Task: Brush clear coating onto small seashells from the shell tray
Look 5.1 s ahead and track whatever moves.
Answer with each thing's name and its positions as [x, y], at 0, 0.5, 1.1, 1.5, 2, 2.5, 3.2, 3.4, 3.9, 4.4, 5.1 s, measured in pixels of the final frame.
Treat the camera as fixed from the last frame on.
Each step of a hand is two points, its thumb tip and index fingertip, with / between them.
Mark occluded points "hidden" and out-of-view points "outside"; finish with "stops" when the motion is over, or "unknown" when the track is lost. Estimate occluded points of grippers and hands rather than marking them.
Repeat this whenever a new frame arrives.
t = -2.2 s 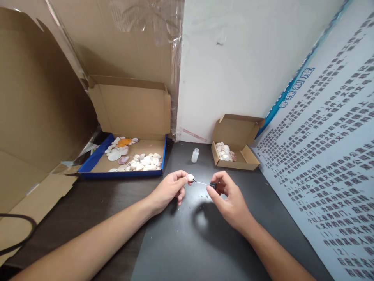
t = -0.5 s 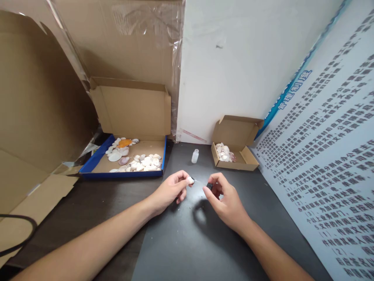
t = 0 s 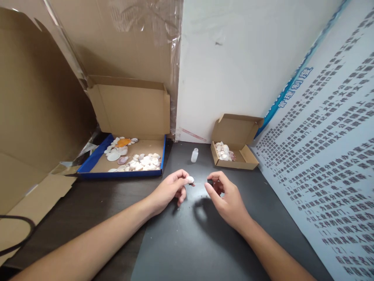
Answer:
black bottle cap with brush: [210, 183] [212, 181] [213, 181] [218, 179] [215, 183] [214, 183] [212, 185] [213, 183] stops
right hand: [206, 184]/[208, 182] [209, 183]/[208, 181] [210, 182]/[210, 181] [214, 179]/[214, 178] [211, 183]/[212, 181] [210, 183]/[211, 181] [208, 187]/[209, 184] [209, 184]/[209, 182] [212, 181]/[213, 179] [211, 184]/[210, 180] [211, 184]/[211, 180]

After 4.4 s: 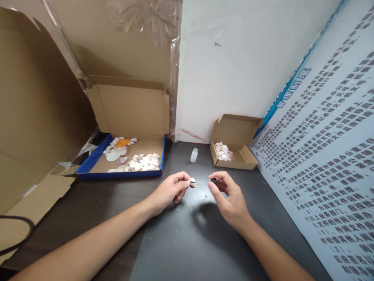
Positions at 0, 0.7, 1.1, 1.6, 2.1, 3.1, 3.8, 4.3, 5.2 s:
black bottle cap with brush: [213, 182] [215, 181] [213, 182] [210, 184] [213, 184] [209, 187] [208, 186] [208, 189] [211, 185]
right hand: [211, 184]/[210, 180] [210, 184]/[210, 180] [209, 184]/[209, 182] [207, 185]/[208, 183] [208, 185]/[209, 183] [205, 189]/[206, 186] [205, 189]/[206, 186] [203, 191]/[205, 190] [206, 187]/[207, 184]

